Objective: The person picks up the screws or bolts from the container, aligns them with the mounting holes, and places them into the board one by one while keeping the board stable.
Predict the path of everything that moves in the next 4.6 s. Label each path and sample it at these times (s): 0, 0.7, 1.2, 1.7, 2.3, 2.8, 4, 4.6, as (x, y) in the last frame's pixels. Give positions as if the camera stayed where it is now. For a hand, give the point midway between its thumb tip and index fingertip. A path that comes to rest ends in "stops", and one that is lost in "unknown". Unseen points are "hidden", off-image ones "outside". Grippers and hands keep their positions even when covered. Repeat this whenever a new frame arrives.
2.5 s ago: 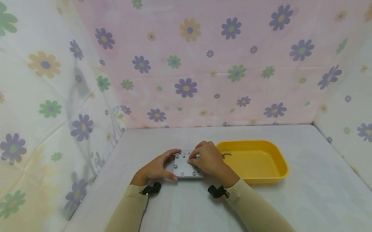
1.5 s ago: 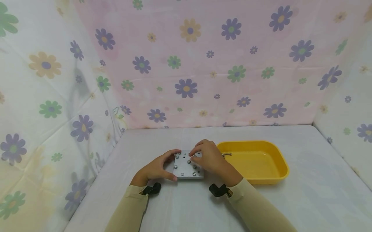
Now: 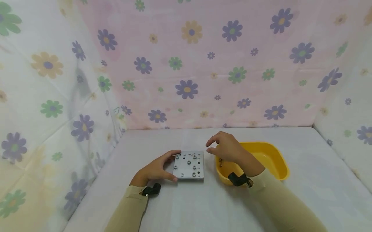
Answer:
right hand: (203, 149) (213, 148) (219, 150) (220, 156) (219, 158) (220, 160) (222, 160) (221, 157)

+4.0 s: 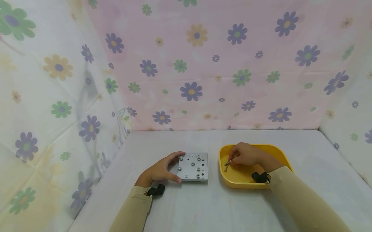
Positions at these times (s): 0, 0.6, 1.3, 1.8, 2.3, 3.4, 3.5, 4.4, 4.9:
silver screw: (228, 163) (229, 159) (230, 154) (227, 150) (227, 146) (217, 153) (216, 154) (212, 160) (210, 163)
right hand: (227, 162) (226, 159) (227, 152) (225, 148) (224, 145) (215, 152) (214, 153) (209, 160) (206, 163)

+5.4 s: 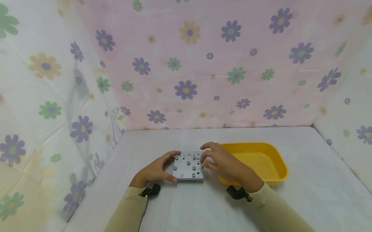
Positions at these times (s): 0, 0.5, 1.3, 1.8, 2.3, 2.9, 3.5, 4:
silver screw: (201, 166) (199, 169) (198, 170) (198, 170) stops
right hand: (198, 165) (195, 169) (194, 169) (193, 170) (194, 170) (194, 173) stops

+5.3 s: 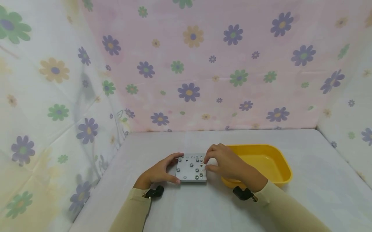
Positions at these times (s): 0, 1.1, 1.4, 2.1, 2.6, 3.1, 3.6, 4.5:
right hand: (201, 167) (211, 155) (215, 153) (226, 151) (230, 152) (232, 153) (231, 157) (232, 161)

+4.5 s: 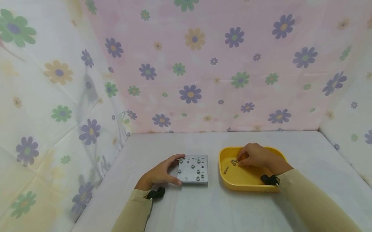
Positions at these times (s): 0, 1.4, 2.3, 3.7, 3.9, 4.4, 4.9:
silver screw: (235, 162) (236, 161) (237, 162) (230, 150) (225, 150) (219, 151) (215, 153)
right hand: (233, 162) (234, 162) (234, 161) (226, 149) (223, 149) (217, 149) (213, 152)

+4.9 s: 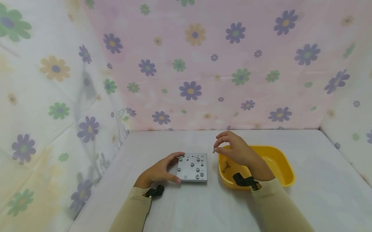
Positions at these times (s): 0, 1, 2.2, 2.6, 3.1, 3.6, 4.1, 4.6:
silver screw: (214, 150) (205, 158) (201, 162) stops
right hand: (211, 150) (201, 157) (196, 161) stops

